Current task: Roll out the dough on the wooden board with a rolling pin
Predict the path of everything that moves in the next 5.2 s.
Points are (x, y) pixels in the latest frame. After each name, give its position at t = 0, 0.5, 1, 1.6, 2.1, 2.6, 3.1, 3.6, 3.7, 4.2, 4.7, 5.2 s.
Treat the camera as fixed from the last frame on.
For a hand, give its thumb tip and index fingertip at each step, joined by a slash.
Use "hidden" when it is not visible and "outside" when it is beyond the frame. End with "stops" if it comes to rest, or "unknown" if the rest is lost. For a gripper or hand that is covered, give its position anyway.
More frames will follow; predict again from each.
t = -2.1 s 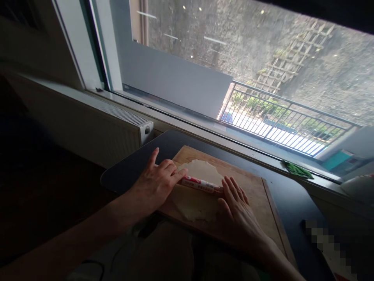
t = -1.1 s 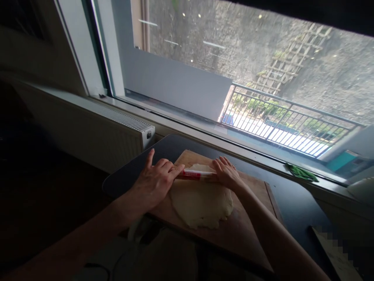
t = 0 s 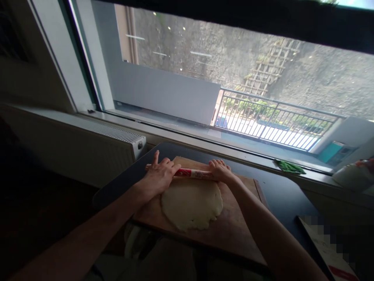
wooden rolling pin with red and white label: (187, 173) (242, 180) (243, 180) (188, 189) (189, 196) (189, 196) (185, 190) (185, 187) (186, 193) (184, 188) (183, 185) (183, 188)
left hand: (172, 172)/(179, 169) (203, 178)/(200, 166) (204, 175)/(200, 174) (180, 191)/(184, 183) (164, 199)/(175, 188) (160, 203)/(176, 190) (157, 196)/(170, 184) (157, 195)/(170, 183) (156, 198)/(171, 186) (155, 195)/(167, 183) (157, 193)/(166, 180) (158, 194)/(166, 182)
right hand: (211, 165)/(209, 164) (248, 188)/(244, 183) (250, 190)/(248, 185) (209, 185)/(208, 178) (211, 185)/(210, 175) (211, 193)/(210, 179) (206, 177)/(206, 169) (205, 161)/(206, 160) (208, 170)/(208, 166) (206, 163)/(207, 158) (205, 158)/(206, 155) (208, 167)/(209, 163)

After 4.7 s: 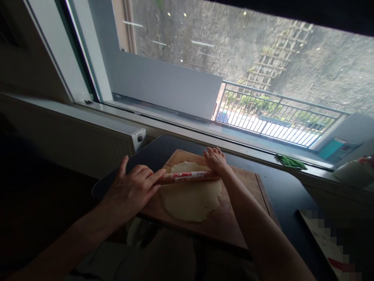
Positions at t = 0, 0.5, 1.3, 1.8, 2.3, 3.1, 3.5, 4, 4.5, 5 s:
wooden rolling pin with red and white label: (183, 177) (183, 181) (183, 168) (246, 173) (246, 173) (180, 176) (175, 186) (176, 185) (172, 180) (174, 180)
left hand: (157, 185)/(166, 173) (158, 186)/(166, 175) (164, 168)/(174, 162) (202, 171)/(198, 166) (206, 171)/(201, 169) (160, 182)/(167, 170) (148, 194)/(157, 178) (150, 194)/(156, 179) (140, 191)/(143, 176) (146, 192)/(148, 178)
right hand: (206, 152)/(207, 148) (209, 160)/(210, 156) (209, 148)/(206, 151) (247, 178)/(246, 174) (247, 178)/(247, 176) (197, 154)/(197, 157) (204, 170)/(204, 164) (203, 166)/(205, 160) (198, 153)/(200, 150) (198, 157)/(197, 157)

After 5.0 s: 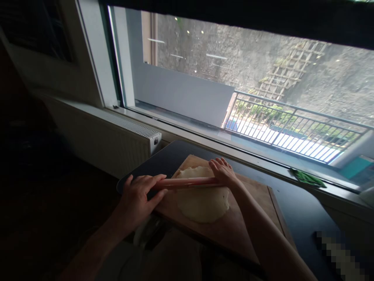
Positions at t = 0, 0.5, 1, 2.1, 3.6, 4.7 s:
wooden rolling pin with red and white label: (188, 183) (185, 186) (187, 192) (186, 195) (186, 199) (186, 205)
left hand: (164, 191)/(165, 178) (157, 189)/(157, 177) (159, 192)/(157, 181) (159, 194)/(156, 183) (155, 197)/(154, 192) (154, 196)/(152, 193)
right hand: (211, 163)/(209, 163) (222, 172)/(218, 169) (226, 182)/(224, 176) (222, 174)/(221, 167) (222, 168)/(224, 161) (229, 181)/(228, 174)

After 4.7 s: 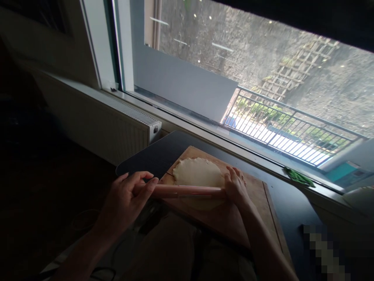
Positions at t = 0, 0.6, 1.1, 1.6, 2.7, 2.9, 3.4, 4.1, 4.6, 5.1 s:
wooden rolling pin with red and white label: (186, 192) (185, 189) (216, 168) (251, 181) (193, 171) (193, 178) (191, 170) (191, 174) (196, 169) (198, 169)
left hand: (156, 181)/(154, 178) (158, 178)/(155, 176) (201, 152)/(195, 151) (208, 168)/(203, 162) (174, 176)/(177, 164) (168, 183)/(174, 168) (168, 174)/(170, 161) (170, 175)/(172, 164) (192, 172)/(197, 162) (199, 167)/(206, 163)
right hand: (228, 173)/(227, 167) (229, 168)/(228, 163) (227, 175)/(225, 174) (250, 182)/(252, 182) (219, 147)/(214, 151) (222, 162)/(219, 160) (218, 151)/(217, 148) (216, 158)/(216, 155) (217, 153)/(216, 152) (219, 148)/(217, 145)

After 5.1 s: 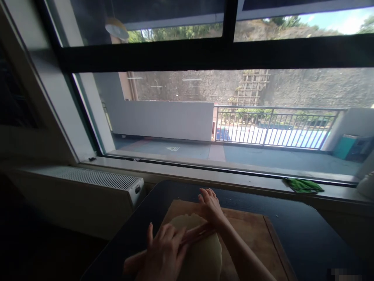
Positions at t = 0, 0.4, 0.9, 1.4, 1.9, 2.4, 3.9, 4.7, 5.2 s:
wooden rolling pin with red and white label: (181, 243) (189, 241) (185, 253) (181, 258) (178, 255) (182, 259) (172, 245) (242, 229) (236, 230)
flat round sheet of dough: (194, 250) (194, 250) (194, 250) (194, 250) (194, 250) (194, 250) (194, 250) (189, 262) (197, 266)
left hand: (181, 243)/(189, 231) (185, 248)/(193, 232) (185, 255)/(193, 235) (180, 266)/(190, 242) (170, 267)/(180, 242) unknown
right hand: (202, 198)/(200, 193) (197, 197)/(196, 192) (204, 222)/(203, 210) (204, 231)/(204, 216) (191, 200)/(193, 194) (199, 211)/(199, 205) (187, 200)/(185, 200) (253, 244)/(251, 235) (249, 249)/(245, 242)

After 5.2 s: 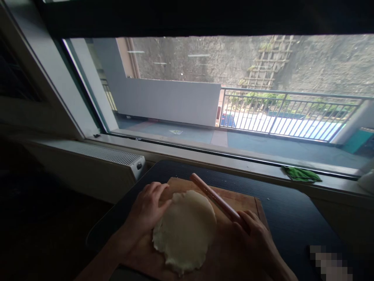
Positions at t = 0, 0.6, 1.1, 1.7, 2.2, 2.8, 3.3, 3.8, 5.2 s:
wooden rolling pin with red and white label: (225, 207) (174, 214) (177, 215) (180, 219) (173, 221) (173, 223) (174, 222) (177, 228) (175, 220)
left hand: (170, 201)/(171, 190) (159, 226)/(166, 211) (168, 223)/(172, 211) (167, 230)/(175, 214) (158, 235)/(166, 216) (149, 244)/(161, 222) (152, 241)/(161, 222) (156, 245)/(164, 226) (158, 233)/(164, 220)
right hand: (235, 223)/(232, 217) (199, 187)/(198, 183) (197, 183)/(197, 179) (201, 191)/(199, 182) (192, 184)/(193, 177) (194, 181)/(196, 174) (197, 180)/(199, 175) (206, 189)/(205, 185) (204, 183)/(204, 179)

